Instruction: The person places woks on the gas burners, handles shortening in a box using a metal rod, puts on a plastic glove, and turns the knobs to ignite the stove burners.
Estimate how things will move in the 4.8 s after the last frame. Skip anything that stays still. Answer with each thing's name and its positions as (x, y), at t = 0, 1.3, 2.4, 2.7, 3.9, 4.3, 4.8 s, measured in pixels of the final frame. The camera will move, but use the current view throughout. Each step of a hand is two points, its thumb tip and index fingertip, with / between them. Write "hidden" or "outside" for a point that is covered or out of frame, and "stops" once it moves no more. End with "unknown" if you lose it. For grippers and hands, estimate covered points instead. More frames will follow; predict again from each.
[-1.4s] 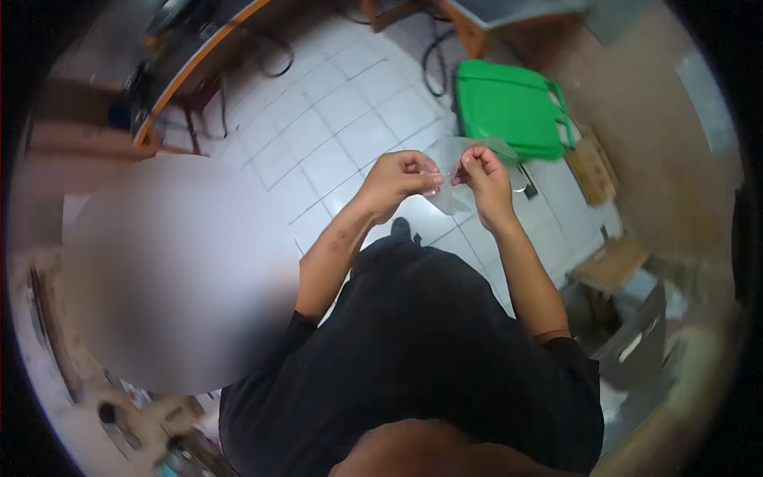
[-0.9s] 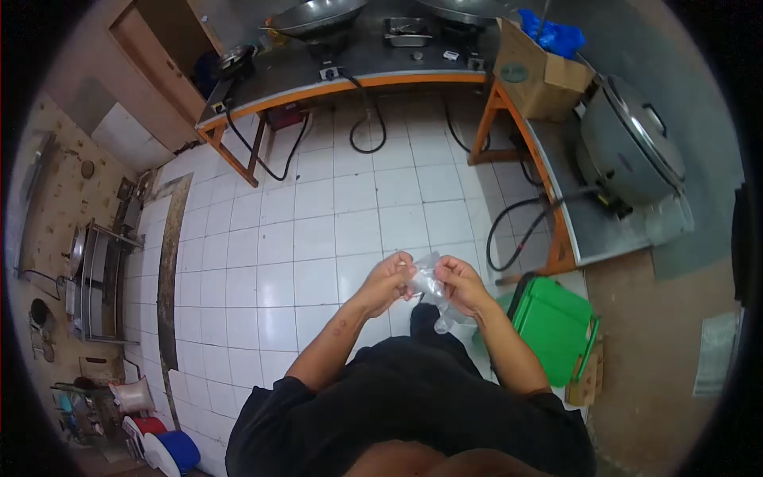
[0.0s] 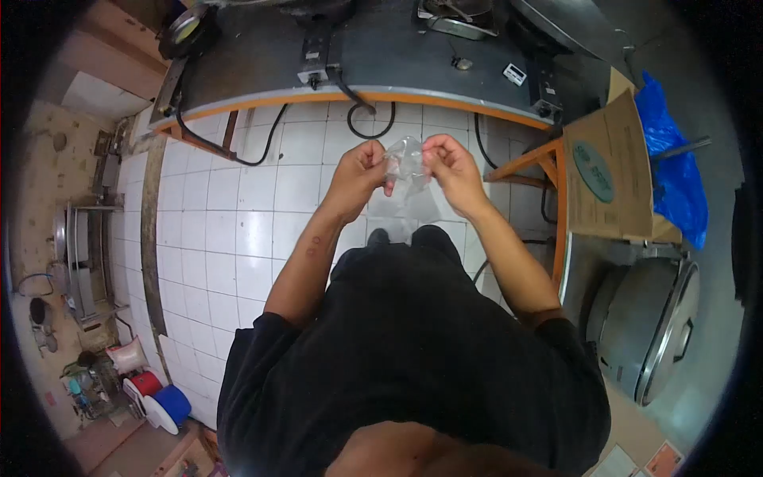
clear plastic glove: (405, 179) (382, 37) (245, 73) (235, 80) (296, 45) (431, 80) (536, 132)
left hand: (392, 159)/(379, 167) (454, 64)/(449, 51) (278, 97)/(276, 98) (260, 109)/(258, 110) (327, 86)/(323, 88) (323, 85)/(315, 86) (316, 79)/(316, 87)
right hand: (428, 155)/(425, 149) (425, 39)/(412, 40) (264, 55)/(255, 65) (260, 53)/(235, 74) (318, 18)/(287, 22) (436, 58)/(427, 59) (540, 121)/(533, 117)

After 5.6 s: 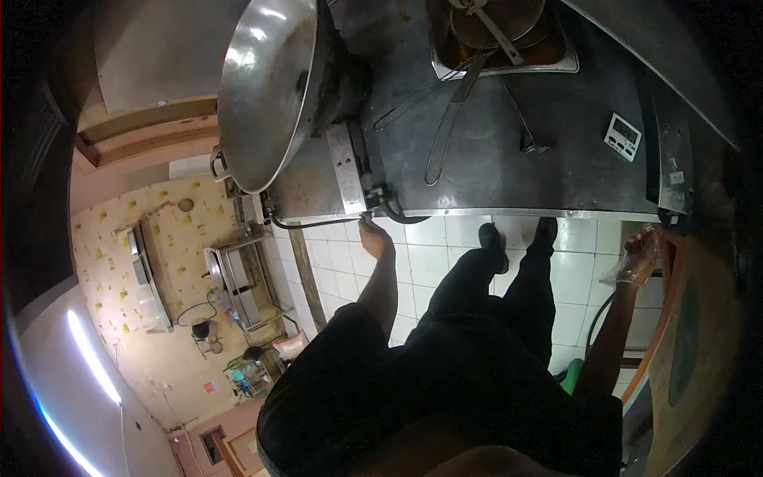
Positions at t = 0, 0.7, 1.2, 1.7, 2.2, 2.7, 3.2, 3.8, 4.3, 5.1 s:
clear plastic glove: (637, 259) (641, 258) (650, 251) (652, 250) (657, 242) (664, 244) (658, 242) (662, 236) stops
left hand: (367, 219)/(368, 219) (363, 216)/(370, 219) (378, 210)/(380, 209) (357, 224)/(372, 226) (366, 259)/(380, 264) (394, 321)/(400, 326) (397, 308)/(402, 311) (404, 315)/(408, 318) stops
right hand: (653, 234)/(647, 229) (658, 235)/(652, 227) (664, 225)/(653, 225) (668, 221)/(663, 219) (667, 216)/(664, 217) (671, 225)/(671, 228) (673, 218)/(666, 206) (673, 211)/(668, 207) (681, 223)/(673, 225) (668, 212)/(664, 209)

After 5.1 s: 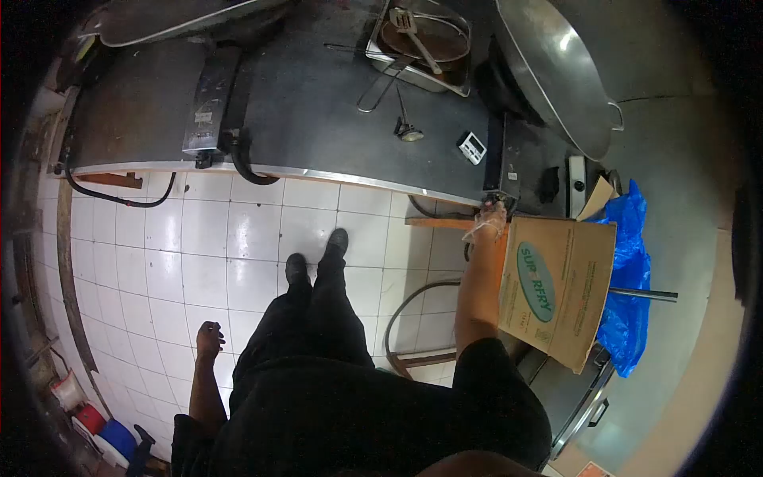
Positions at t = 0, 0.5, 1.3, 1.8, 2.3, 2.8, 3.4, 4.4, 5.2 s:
left hand: (217, 325)/(218, 328) (218, 323)/(220, 326) (222, 316)/(223, 320) (220, 323)/(222, 326) (228, 325)/(229, 328) (271, 335)/(273, 338) (274, 357)/(275, 358) (267, 349)/(268, 350) (263, 343)/(263, 344)
right hand: (493, 206)/(488, 205) (501, 207)/(499, 209) (507, 207)/(495, 201) (498, 209)/(502, 212) (506, 209)/(501, 205) (497, 201)/(494, 205) (500, 208)/(503, 215) (498, 200)/(496, 204) (502, 206)/(501, 210)

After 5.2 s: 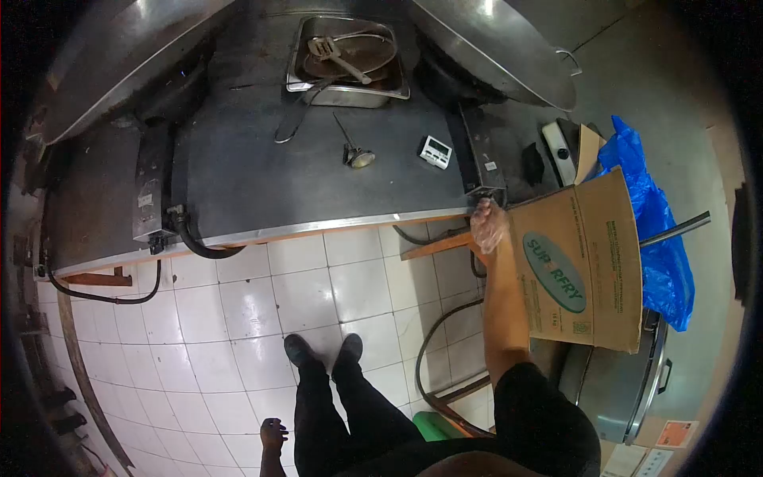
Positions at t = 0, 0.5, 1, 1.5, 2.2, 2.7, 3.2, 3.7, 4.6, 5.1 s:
left hand: (278, 421)/(279, 422) (280, 420)/(282, 422) (278, 420)/(281, 422) (276, 420)/(279, 421) (278, 415)/(279, 417) (280, 415)/(281, 417) (155, 283)/(165, 280) (158, 246)/(166, 252) (163, 245)/(166, 249) (164, 245)/(167, 248)

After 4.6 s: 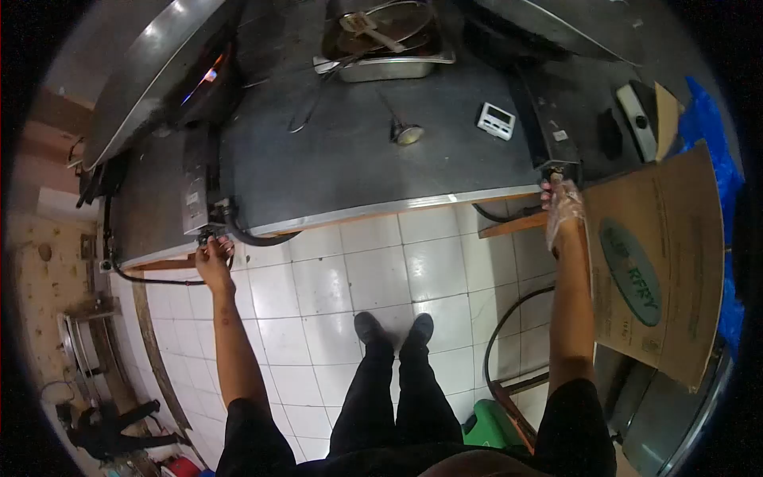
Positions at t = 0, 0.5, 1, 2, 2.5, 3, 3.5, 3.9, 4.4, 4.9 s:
clear plastic glove: (564, 209) (562, 208) (562, 202) (566, 204) (559, 204) (560, 206) (560, 209) (497, 303) (469, 383) (499, 404)
black burner knob: (557, 175) (555, 176) (558, 176) (547, 174) (539, 173) (544, 173) (554, 177) (559, 173) stops
left hand: (211, 237)/(216, 240) (210, 238)/(214, 240) (224, 249)/(220, 249) (338, 166)/(333, 174) (337, 167)/(333, 174) (336, 168)/(332, 175) (208, 251)/(216, 250) (197, 238)/(216, 237) (211, 232)/(211, 235) (230, 245)/(232, 247)
right hand: (566, 183)/(550, 181) (569, 186)/(552, 177) (563, 190)/(563, 201) (554, 174)/(556, 176) (552, 175)/(553, 179) (553, 181)/(558, 177) (565, 192)/(564, 187) (496, 292)/(490, 290) (459, 364)/(456, 364) (510, 386)/(509, 356)

